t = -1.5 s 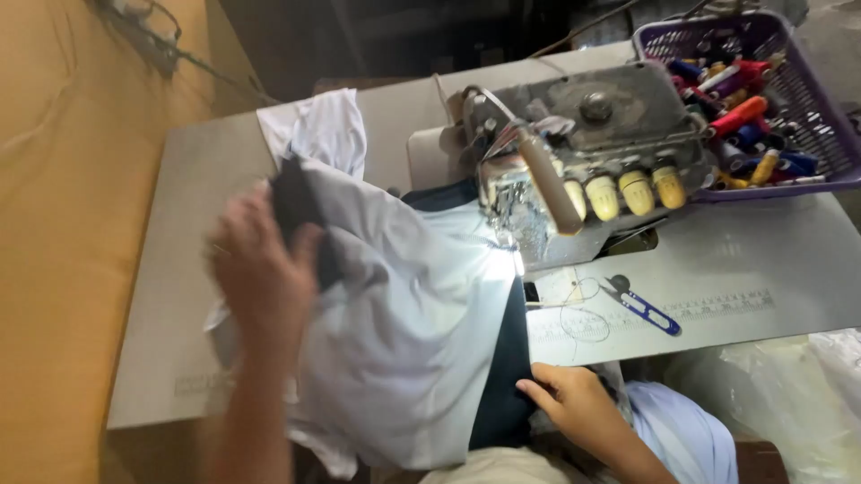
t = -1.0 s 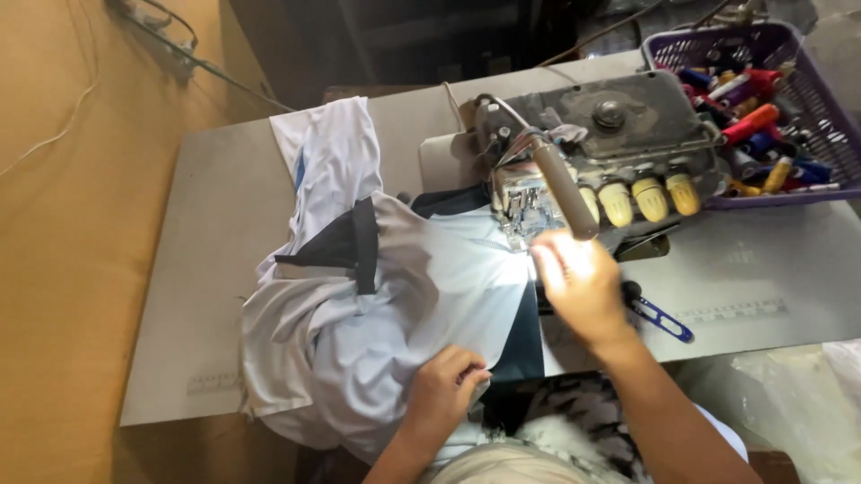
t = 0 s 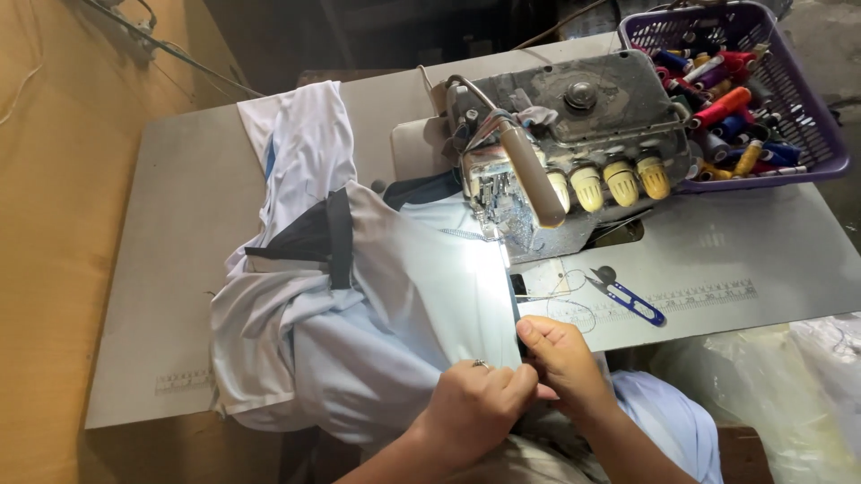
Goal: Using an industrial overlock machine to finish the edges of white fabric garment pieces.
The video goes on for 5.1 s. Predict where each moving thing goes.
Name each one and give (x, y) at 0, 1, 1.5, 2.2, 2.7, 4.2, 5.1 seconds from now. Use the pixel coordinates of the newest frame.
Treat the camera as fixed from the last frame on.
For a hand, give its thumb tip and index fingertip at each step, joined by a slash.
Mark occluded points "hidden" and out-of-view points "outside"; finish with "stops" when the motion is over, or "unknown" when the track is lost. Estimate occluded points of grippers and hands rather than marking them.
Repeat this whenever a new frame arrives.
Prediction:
white jersey shirt with dark and blue trim: (383, 307) (376, 311) (371, 301) (360, 312) (258, 385) (268, 364) (135, 419)
left hand: (555, 391)/(510, 400) (473, 256)/(476, 243) (469, 225)/(465, 208) outside outside/(175, 478) outside outside
right hand: (516, 322)/(544, 355) (501, 314)/(500, 332) (492, 342)/(508, 361) outside outside (320, 442)/(333, 432) (331, 312)/(332, 302)

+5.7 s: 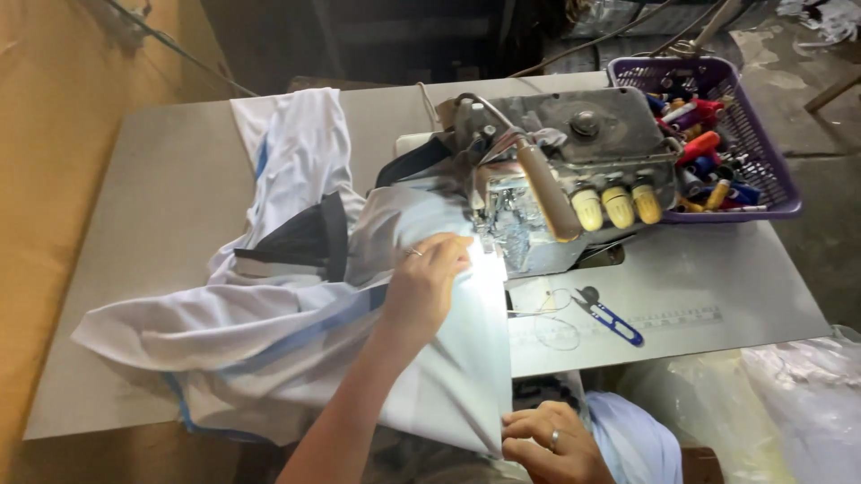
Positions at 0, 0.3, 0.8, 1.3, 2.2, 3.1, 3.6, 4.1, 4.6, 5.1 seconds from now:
white jersey shirt with dark and blue trim: (363, 329) (359, 315) (330, 314) (314, 310) (356, 338) (335, 298) (336, 289) (325, 292) (312, 292) (302, 307)
left hand: (460, 262)/(469, 247) (446, 222)/(443, 232) (425, 156)/(433, 146) (297, 355)/(272, 325) (459, 414)/(477, 419) (454, 200)/(461, 166) (447, 200)/(452, 179) (476, 277)/(466, 234) (469, 235)/(464, 208) (444, 204)/(417, 163)
right hand: (520, 465)/(512, 456) (516, 403)/(509, 404) (499, 314)/(492, 313) (472, 288)/(469, 286) outside (526, 372)/(497, 382) (511, 314)/(498, 324) (495, 286)/(493, 287) (508, 309)/(510, 270) (629, 327)/(619, 315)

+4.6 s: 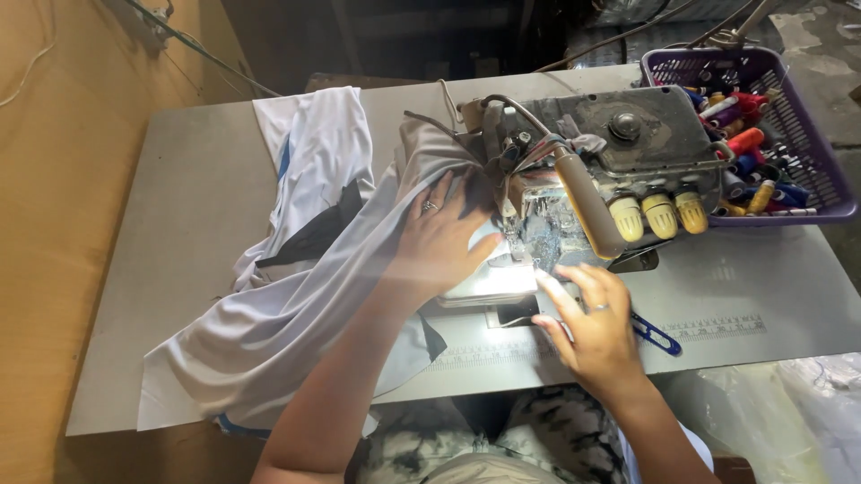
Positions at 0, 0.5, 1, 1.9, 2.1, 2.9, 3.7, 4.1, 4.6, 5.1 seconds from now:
white jersey shirt with dark and blue trim: (336, 296) (328, 312) (302, 330) outside outside (273, 258) (196, 388) (305, 286) (310, 277) (316, 270)
blue thread snips: (652, 333) (642, 328) (512, 257) (647, 307) stops
left hand: (497, 238)/(491, 210) (473, 207)/(444, 164) (439, 265)/(429, 275) outside/(100, 439) (190, 310)/(129, 263) (259, 325)/(234, 300) (153, 250)/(143, 239) (490, 265)/(510, 246) (501, 266)/(503, 246) (494, 257)/(496, 230)
right hand: (539, 317)/(542, 277) (665, 336)/(654, 322) (520, 266)/(516, 241) (345, 473)/(311, 439) outside (348, 299)/(335, 289) (308, 436)/(310, 405) (521, 342)/(500, 328) (522, 314)/(515, 312) (540, 295)/(536, 299)

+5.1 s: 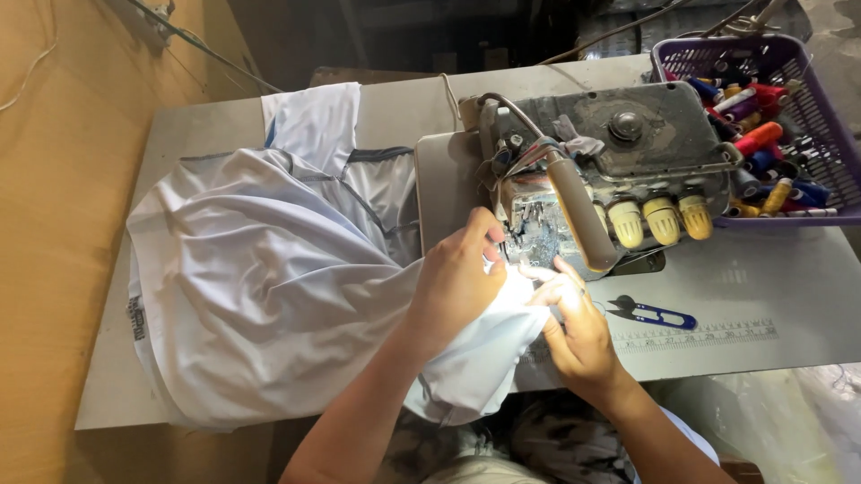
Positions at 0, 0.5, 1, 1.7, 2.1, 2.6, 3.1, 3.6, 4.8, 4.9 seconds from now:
white jersey shirt with dark and blue trim: (309, 282) (307, 281) (303, 290) (294, 309) (300, 298) (301, 301) (292, 293) (276, 293) (297, 305) (299, 306)
left hand: (494, 267)/(496, 240) (492, 250)/(486, 238) (476, 217)/(479, 217) (511, 462)/(476, 446) (445, 299)/(451, 315) (462, 346)/(483, 347) (371, 249)/(376, 270) (405, 216)/(424, 214) (495, 361)/(521, 361) (511, 366)/(526, 360)
right hand: (540, 310)/(536, 313) (534, 317)/(531, 305) (529, 323)/(522, 316) (510, 370)/(496, 362) (541, 392)/(532, 389) (527, 323)/(516, 316) (517, 321)/(517, 330) (507, 336)/(507, 335) (533, 337)/(517, 335) (520, 343)/(515, 333)

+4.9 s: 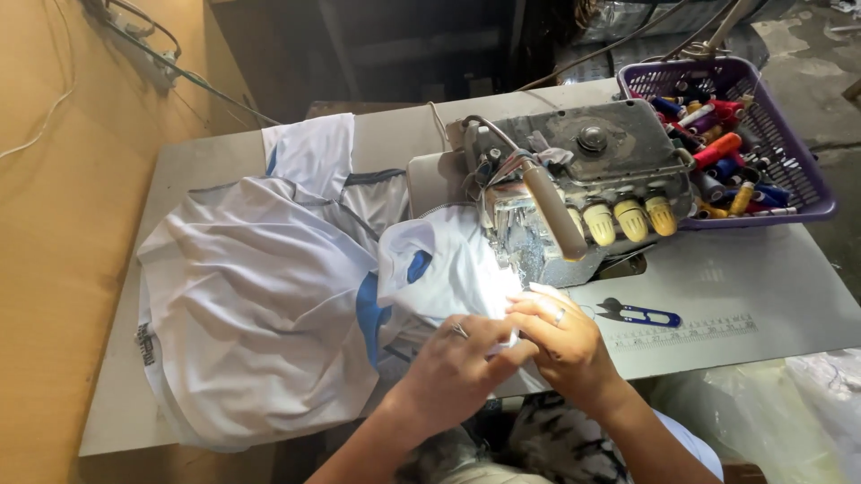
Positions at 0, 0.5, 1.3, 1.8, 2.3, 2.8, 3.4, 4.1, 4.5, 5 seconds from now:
white jersey shirt with dark and blue trim: (309, 302) (297, 297) (315, 314) (312, 309) (315, 309) (311, 304) (308, 293) (299, 292) (292, 296) (286, 308)
blue thread snips: (642, 315) (642, 315) (642, 315) (642, 315) (642, 315) (642, 315) (642, 315) (641, 316) (513, 288) (592, 321)
left hand: (508, 351)/(520, 343) (397, 292)/(400, 287) (475, 348)/(482, 343) (438, 343)/(438, 338) (503, 362)/(515, 357) (495, 324)/(496, 307) (482, 279)/(483, 277) (467, 236)/(464, 220) (428, 268)/(419, 238) (327, 247)/(319, 243)
right hand: (514, 328)/(509, 320) (506, 300)/(501, 298) (520, 331)/(511, 332) (516, 293)/(509, 291) (533, 346)/(520, 342) (519, 307)/(514, 305) (512, 303)/(511, 275) (656, 327)/(647, 309) (518, 298)/(512, 269) (588, 315)/(589, 295)

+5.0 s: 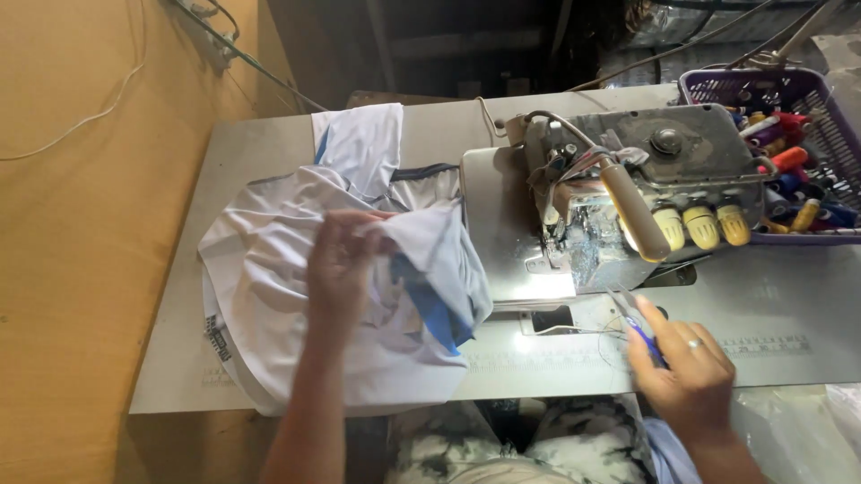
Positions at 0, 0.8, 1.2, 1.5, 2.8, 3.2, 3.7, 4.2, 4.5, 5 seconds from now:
white jersey shirt with dark and blue trim: (343, 289) (53, 41) (294, 423) outside (464, 350) (471, 342) (481, 349) (490, 348) (496, 349) (504, 348)
blue thread snips: (640, 329) (676, 339) (676, 339) (676, 339) (676, 339) (676, 339) (676, 339) (676, 339) (676, 339) (660, 325)
left hand: (385, 233)/(378, 229) outside unknown
right hand: (636, 324)/(640, 303) (325, 112)/(326, 107) (436, 307)/(438, 300) (501, 408)/(508, 320) (559, 371)/(551, 373) (565, 351)/(558, 351) (554, 344)/(550, 332) (558, 336)/(559, 325) (567, 336)/(565, 329) (664, 329)/(657, 313)

